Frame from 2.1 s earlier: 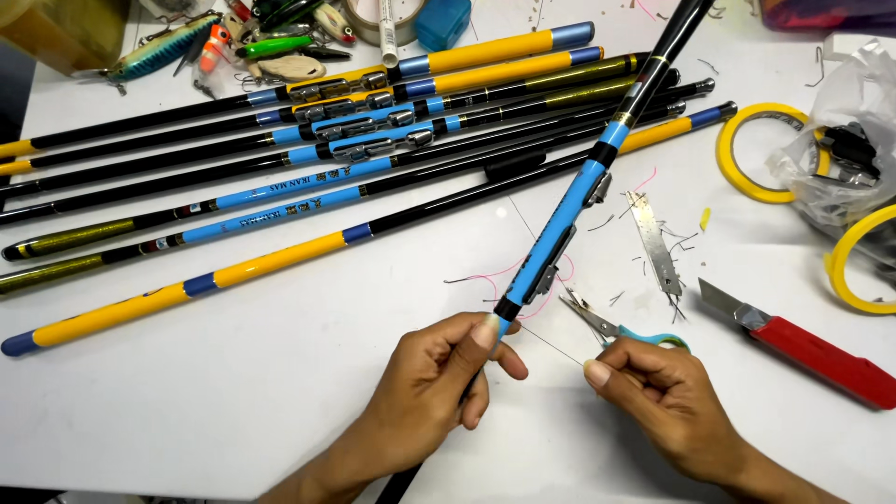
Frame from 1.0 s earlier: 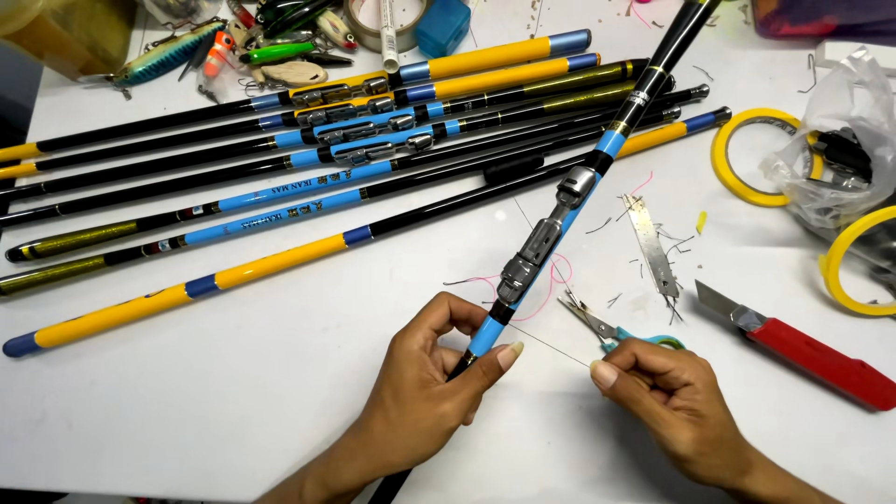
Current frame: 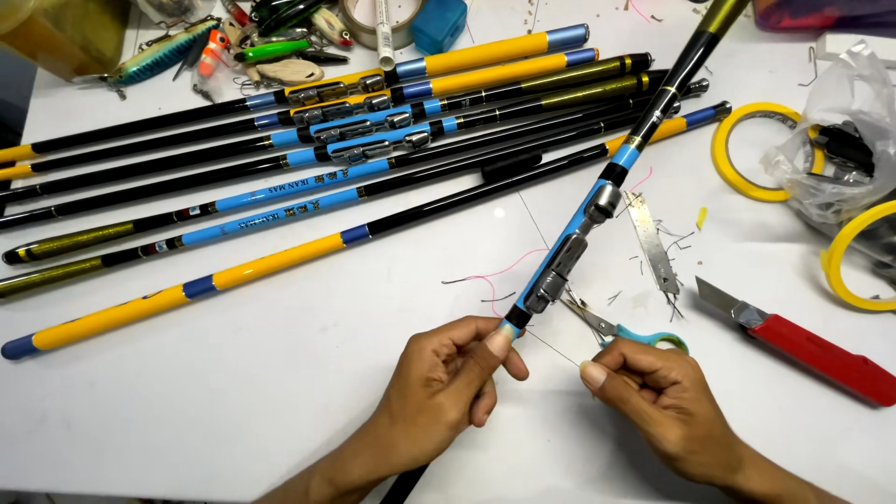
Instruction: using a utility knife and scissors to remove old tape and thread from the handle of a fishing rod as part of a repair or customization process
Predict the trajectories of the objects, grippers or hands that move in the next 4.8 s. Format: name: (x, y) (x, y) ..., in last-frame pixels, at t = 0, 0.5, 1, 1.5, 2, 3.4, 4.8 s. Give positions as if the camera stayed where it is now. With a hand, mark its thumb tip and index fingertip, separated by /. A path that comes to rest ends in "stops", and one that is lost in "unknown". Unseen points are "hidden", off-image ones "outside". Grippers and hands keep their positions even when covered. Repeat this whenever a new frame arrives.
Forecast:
blue and black fishing rod: (575, 235) (591, 245) (557, 227) (574, 236) (562, 230) stops
left hand: (509, 341)/(529, 353) (528, 367)/(520, 357) (516, 350)/(506, 339) (510, 338)/(525, 351) (512, 347)/(504, 348) (515, 343)/(497, 339) (513, 350)/(512, 322)

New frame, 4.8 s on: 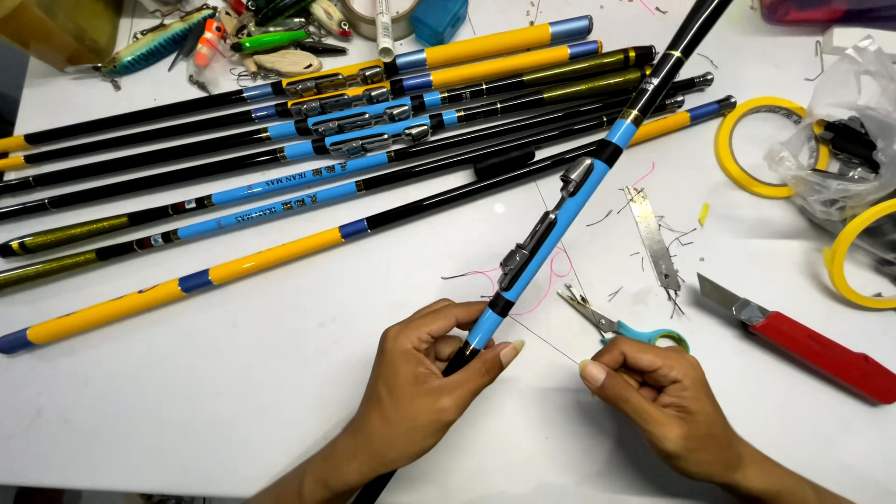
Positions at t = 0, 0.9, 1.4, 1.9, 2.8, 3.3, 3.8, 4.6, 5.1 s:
blue and black fishing rod: (559, 221) (582, 236) (583, 239) (552, 218) (577, 233) (531, 207) (558, 222) (550, 211) (574, 232)
left hand: (512, 346)/(511, 317) (508, 340)/(525, 349) (523, 360)/(502, 338) (497, 339)/(483, 330) (511, 351)/(499, 341) (491, 328)/(462, 307) (505, 329)/(501, 345) (504, 337)/(490, 318) (508, 336)/(522, 346)

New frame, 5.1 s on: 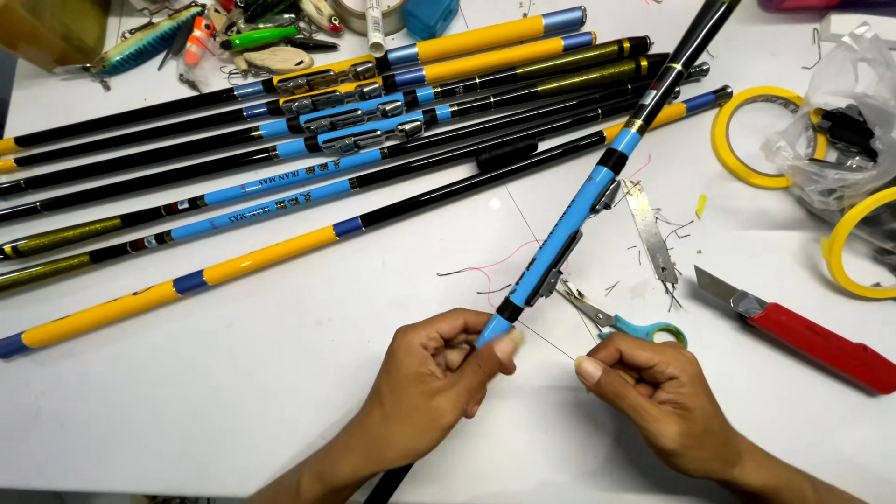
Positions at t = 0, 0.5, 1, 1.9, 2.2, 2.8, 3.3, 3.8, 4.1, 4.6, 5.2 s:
blue and black fishing rod: (567, 227) (568, 231) (554, 217) (556, 221) (569, 229) (561, 221) (585, 240) (594, 248) (574, 230) (572, 227) (578, 237)
left hand: (502, 333)/(517, 342) (505, 341)/(515, 363) (502, 347)/(476, 330) (493, 331)/(509, 345) (516, 356)/(489, 336) (507, 347)/(475, 327) (526, 361)/(501, 333) (516, 351)/(523, 355) (519, 351)/(513, 336) (497, 339)/(510, 347) (508, 346)/(511, 350)
right hand: (583, 370)/(593, 395) (586, 367)/(595, 395) (589, 365)/(600, 393) (588, 367)/(599, 395) (589, 368)/(601, 396) (589, 367)/(600, 395) (583, 370)/(591, 395) (586, 370)/(595, 395) (588, 366)/(611, 398) stops

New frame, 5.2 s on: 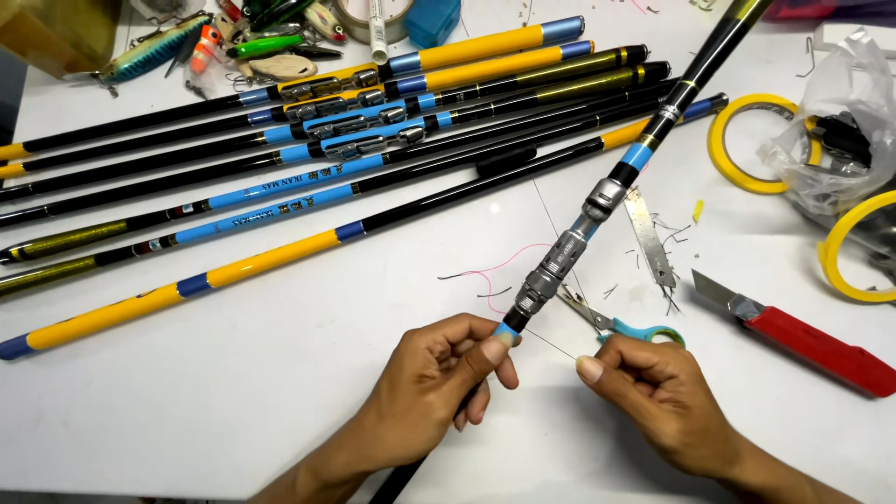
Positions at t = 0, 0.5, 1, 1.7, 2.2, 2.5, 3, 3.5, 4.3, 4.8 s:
blue and black fishing rod: (577, 238) (585, 242) (565, 227) (575, 237) (563, 226) (573, 236) (547, 213) (560, 223) (564, 226) (580, 240)
left hand: (507, 345)/(511, 349) (516, 358)/(503, 348) (513, 354)/(485, 331) (524, 361)/(496, 336) (504, 348)/(489, 338) (502, 344)/(516, 352) (498, 338)/(488, 318) (509, 355)/(494, 327) (503, 355)/(478, 332) (527, 366)/(514, 338)
right hand: (584, 368)/(613, 401) (584, 367)/(613, 401) (585, 367)/(614, 400) (582, 369)/(608, 403) (587, 367)/(621, 403) (586, 368)/(618, 404) (595, 370)/(635, 407) (594, 369)/(634, 406) (595, 367)/(642, 405) (584, 371)/(629, 408)

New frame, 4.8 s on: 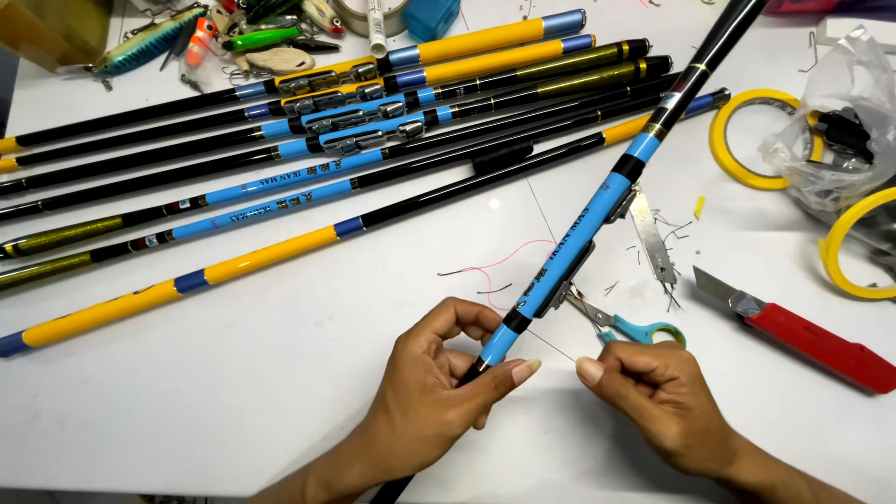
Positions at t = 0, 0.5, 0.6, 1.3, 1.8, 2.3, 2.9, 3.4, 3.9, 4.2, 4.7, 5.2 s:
blue and black fishing rod: (580, 237) (595, 254) (597, 256) (573, 233) (558, 223) (577, 240) (555, 216) (545, 211) (576, 229) stops
left hand: (527, 364)/(514, 336) (536, 370)/(533, 368) (546, 384)/(525, 358) (521, 362)/(501, 336) (505, 339)/(517, 344) (513, 351)/(519, 361) (507, 349)/(476, 318) (498, 340)/(462, 325) (504, 353)/(489, 344) (510, 339)/(529, 347) (512, 346)/(524, 362) (520, 361)/(492, 342)

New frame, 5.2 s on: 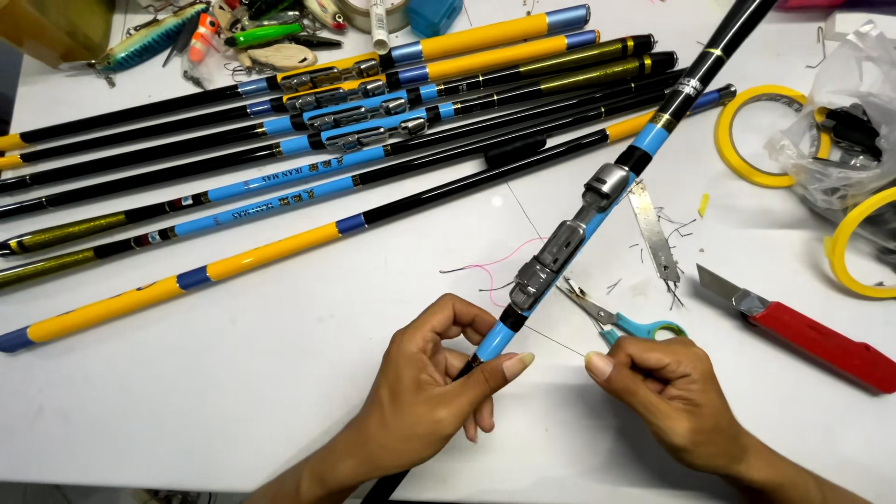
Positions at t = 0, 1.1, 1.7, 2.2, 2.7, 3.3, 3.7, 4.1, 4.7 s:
blue and black fishing rod: (580, 231) (583, 239) (602, 259) (602, 256) (599, 251) (579, 241) (594, 248) (563, 226) (564, 225)
left hand: (521, 358)/(493, 339) (527, 356)/(517, 359) (527, 361)/(547, 371) (532, 366)/(506, 354) (521, 355)/(535, 367) (510, 347)/(521, 357) (529, 369)/(506, 356) (502, 339)/(511, 353) (518, 356)/(505, 315)

